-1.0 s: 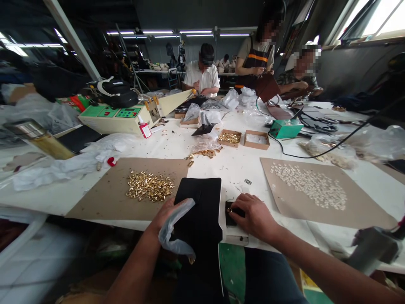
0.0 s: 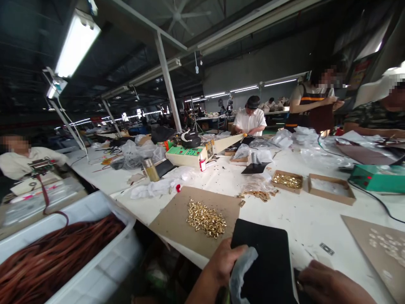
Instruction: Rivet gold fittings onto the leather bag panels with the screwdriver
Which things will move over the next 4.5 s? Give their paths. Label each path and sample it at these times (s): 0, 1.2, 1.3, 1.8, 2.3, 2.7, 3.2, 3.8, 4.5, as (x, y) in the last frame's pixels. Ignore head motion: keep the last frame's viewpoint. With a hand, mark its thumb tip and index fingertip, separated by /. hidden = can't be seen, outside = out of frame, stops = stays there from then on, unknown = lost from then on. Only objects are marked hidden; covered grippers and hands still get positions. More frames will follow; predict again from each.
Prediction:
black and beige striped leather panel: (265, 263) (263, 271) (263, 271) (264, 270) (266, 273) (267, 273) (272, 286) outside outside
left hand: (251, 245)/(255, 242) (252, 240)/(253, 237) (252, 239)/(253, 236) (255, 238)/(254, 235) (256, 239)/(256, 238) (256, 240)/(255, 237) (258, 247)/(259, 247) outside/(268, 282) outside
right hand: (302, 281)/(301, 288) (304, 276)/(303, 280) (305, 276)/(308, 284) (308, 277)/(302, 278) (307, 277)/(307, 281) (303, 275)/(305, 280) (305, 276)/(302, 283) outside/(291, 295) outside

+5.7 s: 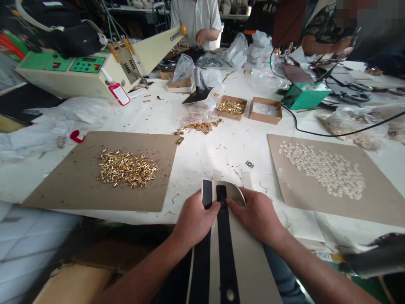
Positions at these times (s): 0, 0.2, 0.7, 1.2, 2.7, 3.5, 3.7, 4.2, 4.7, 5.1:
black and beige striped leather panel: (229, 249) (229, 247) (228, 241) (227, 236) (230, 219) (232, 243) (228, 252) (228, 255) (227, 256) (227, 239)
left hand: (219, 202)/(219, 199) (219, 201)/(218, 198) (219, 201)/(219, 196) (220, 199)/(218, 196) (222, 198)/(218, 188) (220, 202)/(221, 193) stops
right hand: (231, 199)/(232, 203) (231, 198)/(233, 203) (231, 199)/(233, 204) (231, 195)/(232, 201) (301, 167)/(297, 163) (295, 174)/(292, 175) (296, 173)/(295, 178) (245, 193)/(243, 196) (226, 202)/(224, 205) (226, 198)/(222, 198)

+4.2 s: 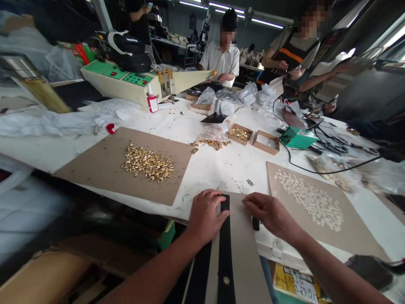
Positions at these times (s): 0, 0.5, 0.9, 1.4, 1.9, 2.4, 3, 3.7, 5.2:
black and beige striped leather panel: (228, 253) (227, 253) (228, 238) (227, 252) (226, 258) (230, 256) (229, 257) (230, 250) (226, 159)
grey electric screwdriver: (370, 274) (370, 274) (370, 274) (370, 274) (326, 230) (270, 174) (260, 178) (251, 181) (331, 265)
left hand: (226, 211)/(228, 201) (226, 211)/(227, 201) (224, 209)/(228, 199) (225, 209)/(228, 202) (227, 211)/(229, 204) (228, 212)/(229, 204) (228, 211)/(229, 203) (229, 210)/(228, 204) (231, 175)/(219, 170)
right hand: (249, 200)/(246, 204) (230, 207)/(228, 210) (230, 203)/(228, 204) unknown

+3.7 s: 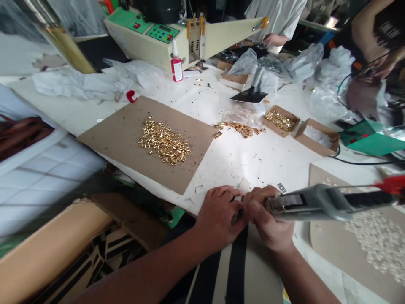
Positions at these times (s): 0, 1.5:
black and beige striped leather panel: (240, 266) (268, 158)
grey electric screwdriver: (307, 204) outside
left hand: (248, 217)/(248, 208) (272, 188)/(250, 169)
right hand: (249, 202)/(256, 210) outside

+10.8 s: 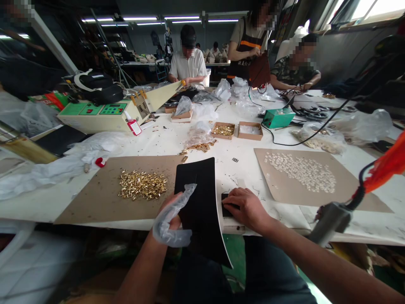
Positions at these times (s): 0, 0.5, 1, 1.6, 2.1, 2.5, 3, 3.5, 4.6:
black and beige striped leather panel: hidden hidden (203, 225) (241, 254) (243, 271) (234, 242) (231, 234) (230, 229) (234, 221)
right hand: (226, 205)/(222, 205) (226, 203)/(223, 204) (244, 198)/(239, 192) (238, 240)/(226, 233) (242, 252)/(235, 251) (231, 203)/(231, 206) (232, 198)/(232, 201) (231, 199)/(229, 198) (289, 177)/(288, 172)

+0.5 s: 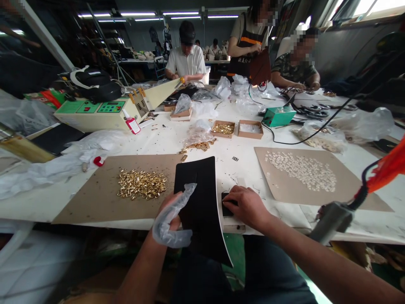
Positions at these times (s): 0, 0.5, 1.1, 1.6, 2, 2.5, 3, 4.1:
black and beige striped leather panel: hidden (203, 225) (242, 256) (243, 271) (235, 242) (231, 234) (230, 229) (234, 220)
right hand: (226, 202)/(223, 203) (244, 198)/(240, 192) (239, 242)/(226, 234) (242, 253)/(236, 251) (231, 203)/(231, 206) (232, 198)/(232, 200) (231, 198)/(229, 197) (289, 176)/(288, 170)

